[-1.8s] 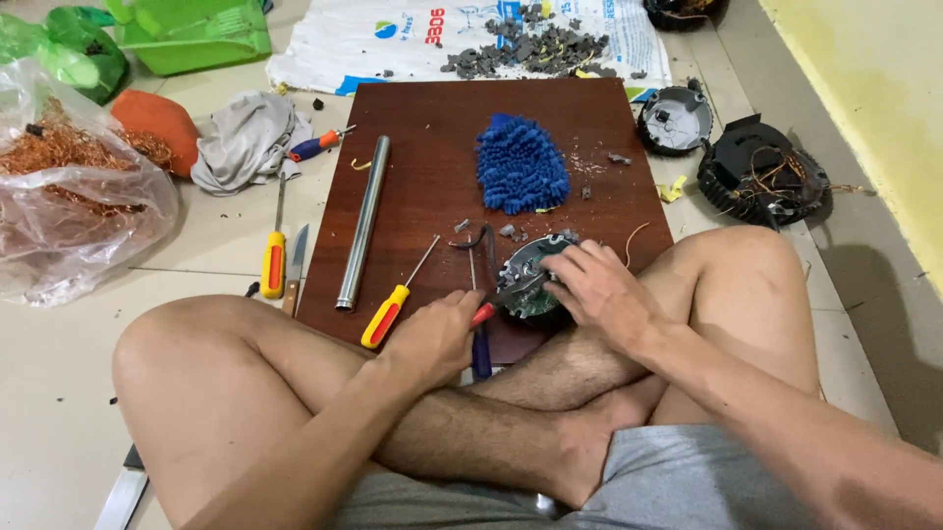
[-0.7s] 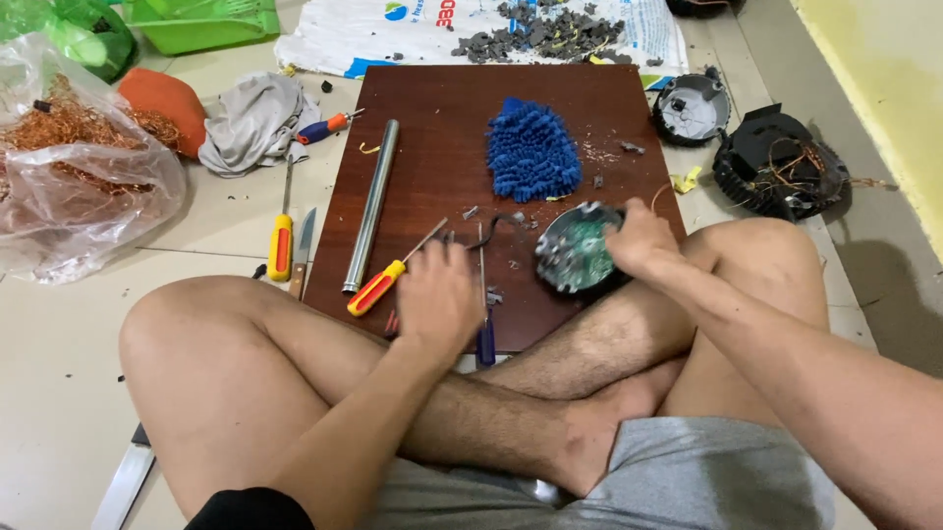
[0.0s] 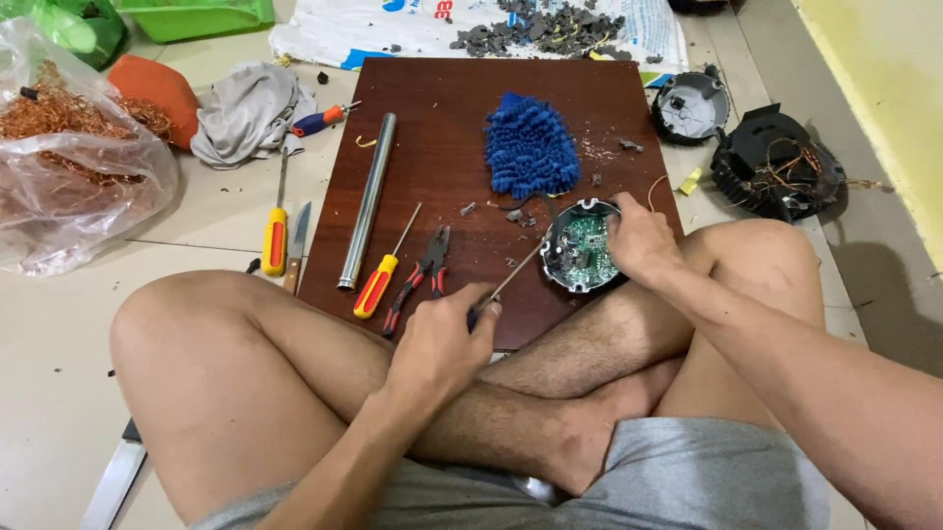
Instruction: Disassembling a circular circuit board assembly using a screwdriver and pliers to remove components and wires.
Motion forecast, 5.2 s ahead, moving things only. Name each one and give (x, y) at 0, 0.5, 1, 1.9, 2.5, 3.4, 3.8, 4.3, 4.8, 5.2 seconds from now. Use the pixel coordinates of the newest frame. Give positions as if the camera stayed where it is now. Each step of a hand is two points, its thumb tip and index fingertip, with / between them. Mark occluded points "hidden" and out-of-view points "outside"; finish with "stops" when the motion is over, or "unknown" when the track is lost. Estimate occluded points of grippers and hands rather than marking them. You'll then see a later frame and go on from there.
dark blue handled screwdriver: (489, 299) (496, 309) (504, 311) (500, 307) (506, 308) (495, 283) (490, 292) (505, 308) (490, 281) (504, 269)
left hand: (492, 311)/(495, 295) (495, 326)/(502, 311) (493, 331)/(512, 313) (504, 311)/(507, 303) (508, 314)/(517, 307) (499, 281)/(504, 283) (489, 296)/(497, 294) (510, 325)/(504, 328) (467, 297)/(470, 303) (505, 270)/(500, 276)
right hand: (609, 221)/(605, 209) (605, 225)/(597, 211) (605, 227)/(598, 213) (606, 224)/(600, 208) (595, 227)/(587, 214) (596, 229)/(584, 208) (595, 229)/(588, 215) (601, 229)/(590, 215) (604, 229)/(591, 211) (608, 225)/(597, 209)

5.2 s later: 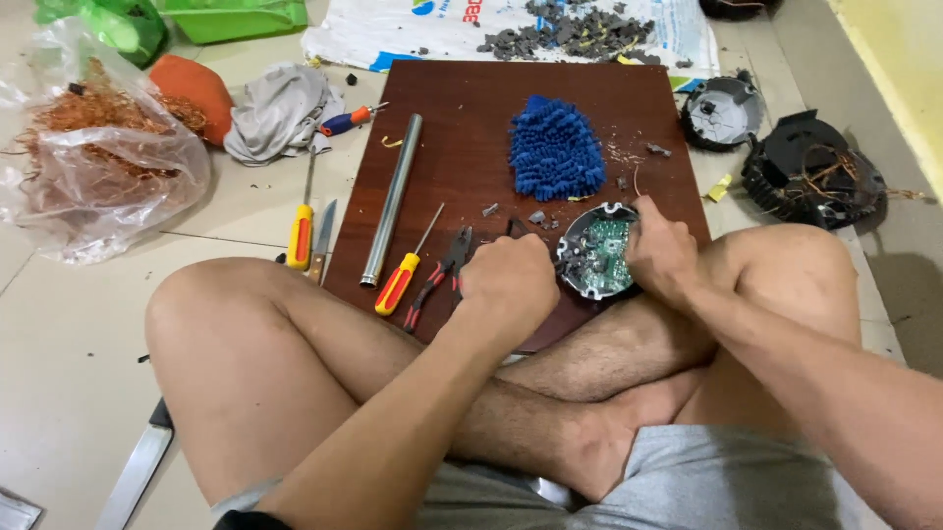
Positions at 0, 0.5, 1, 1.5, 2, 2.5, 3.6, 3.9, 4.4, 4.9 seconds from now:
dark blue handled screwdriver: (530, 272) (522, 287) (501, 289) (519, 295) (518, 290) (517, 286) (558, 307) (527, 294) (536, 295) (518, 299)
left hand: (532, 273)/(526, 280) (521, 293)/(523, 290) (501, 290)/(505, 291) (517, 301)/(528, 298) (515, 296)/(529, 294) (525, 285)/(531, 288) (562, 308)/(562, 306) (526, 306)/(534, 304) (537, 318)/(542, 295) (514, 306)/(522, 296)
right hand: (637, 231)/(626, 216) (646, 224)/(639, 212) (638, 233)/(629, 215) (630, 233)/(623, 220) (627, 236)/(618, 224) (624, 237)/(615, 224) (625, 238)/(622, 223) (622, 244)/(616, 226) (626, 235)/(618, 220) (608, 216)/(621, 221)

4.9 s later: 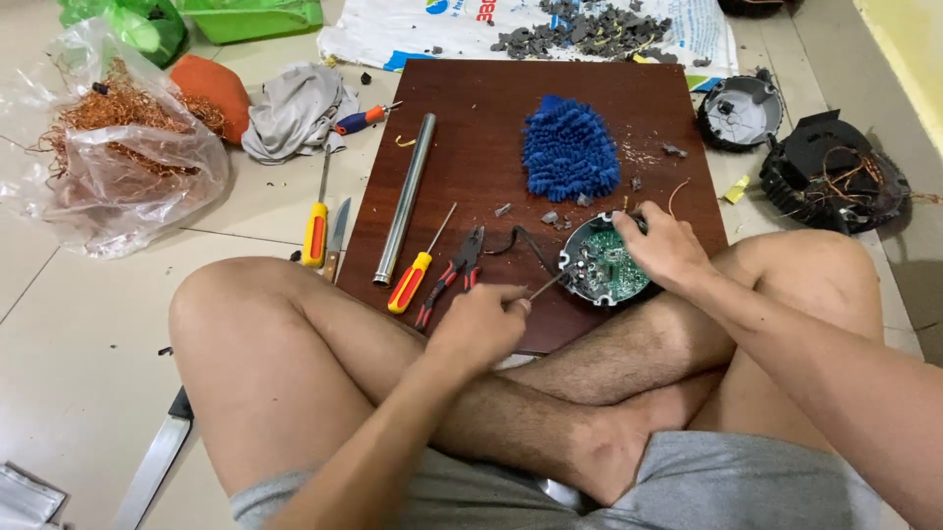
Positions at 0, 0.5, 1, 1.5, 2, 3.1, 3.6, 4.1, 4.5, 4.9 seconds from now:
round black housing with green circuit board: (606, 261) (598, 267) (599, 269) (585, 264) (606, 270) (595, 270) (604, 262) (596, 268) (589, 273) (585, 277)
dark blue handled screwdriver: (523, 302) (500, 294) (527, 299) (543, 303) (529, 301) (523, 283) (605, 288) (531, 294) (511, 305) (505, 297)
left hand: (519, 309)/(527, 299) (497, 293)/(504, 289) (523, 301)/(533, 301) (546, 303)/(559, 301) (532, 289)/(544, 296) (516, 290)/(532, 293) (631, 313)/(622, 310) (529, 308)/(540, 299) (507, 319)/(518, 304) (503, 310)/(517, 301)
right hand: (614, 218)/(628, 222) (603, 213)/(602, 222) (598, 217)/(594, 227) (600, 216)/(600, 227) (625, 219)/(625, 227) (601, 227)/(618, 235) (627, 224)/(635, 241) (617, 223)/(628, 235) (599, 229)/(613, 242) (594, 231)/(607, 245)

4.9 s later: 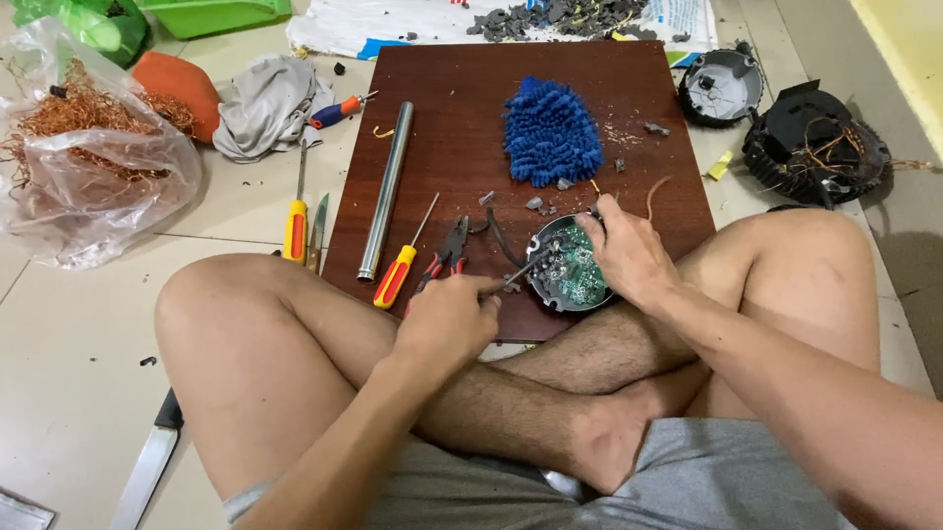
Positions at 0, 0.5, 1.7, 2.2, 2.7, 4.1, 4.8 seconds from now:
dark blue handled screwdriver: (491, 290) (463, 274) (502, 288) (468, 265) (488, 269) (503, 272) (494, 296)
left hand: (489, 305)/(503, 294) (456, 288)/(474, 276) (496, 305)/(508, 302) (475, 262)/(475, 271) (495, 271)/(509, 269) (501, 275)/(490, 270) (480, 310)/(493, 307)

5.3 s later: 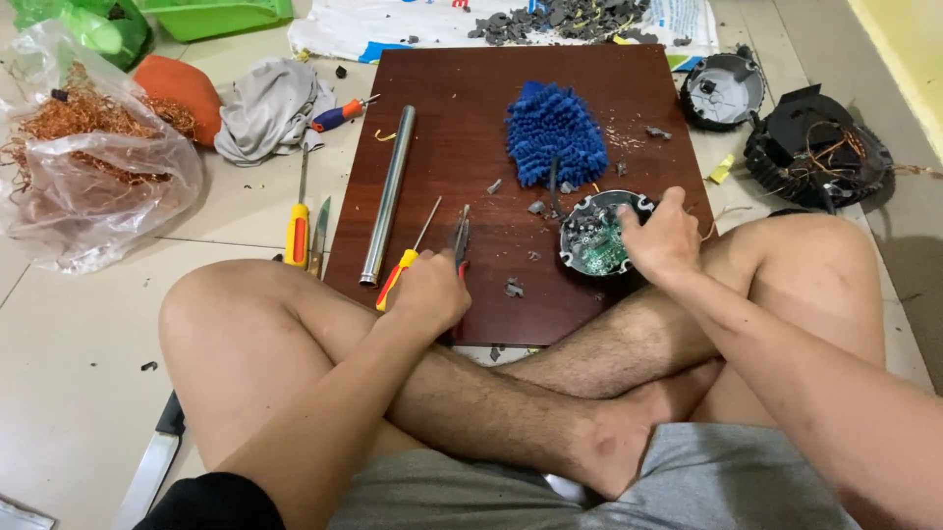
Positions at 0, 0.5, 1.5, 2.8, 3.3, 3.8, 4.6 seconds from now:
round black housing with green circuit board: (604, 236) (604, 241) (591, 269) (586, 264) (579, 268) (588, 259) (590, 260)
red and black pliers: (457, 256) (456, 260) (522, 254) (540, 287) (536, 262) (465, 252) (447, 280)
dark blue handled screwdriver: (458, 246) (573, 266) (573, 266) (573, 266) (573, 266) (573, 266) (533, 284)
left hand: (455, 285)/(448, 272) (454, 291)/(431, 271) (488, 264)/(497, 231) (541, 287)/(547, 306) (512, 307)/(505, 306) (444, 285)/(460, 283) (527, 336)/(500, 309)
right hand: (622, 211)/(659, 205) (598, 228)/(647, 190) (608, 220)/(605, 230) (610, 217)/(606, 227) (586, 242)/(586, 224) (799, 122)/(783, 121) (610, 243)/(614, 217)

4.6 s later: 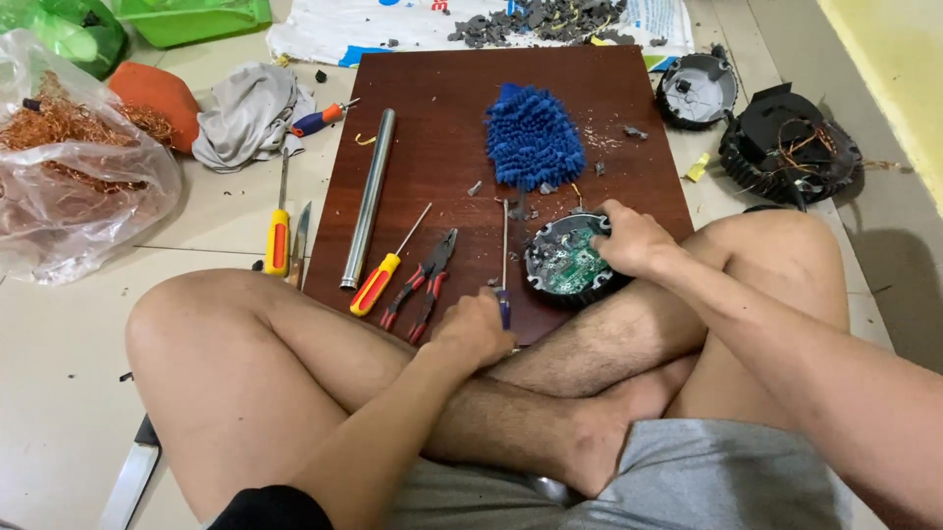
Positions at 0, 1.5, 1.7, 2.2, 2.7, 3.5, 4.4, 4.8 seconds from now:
dark blue handled screwdriver: (502, 287) (559, 300) (583, 291) (559, 301) (575, 291) (547, 300) (527, 299) (537, 294)
left hand: (511, 338)/(484, 311) (562, 318)/(557, 293) (599, 319)/(589, 307) (562, 302)/(565, 302) (579, 294)/(576, 294) (545, 300)/(550, 289) (534, 303)/(538, 293) (545, 314)/(545, 309)
right hand: (591, 243)/(595, 217) (612, 238)/(615, 217) (616, 238)/(617, 219) (612, 238)/(613, 218) (613, 242)/(614, 223) (612, 237)/(608, 215) (614, 242)/(603, 223) (613, 242)/(604, 223)

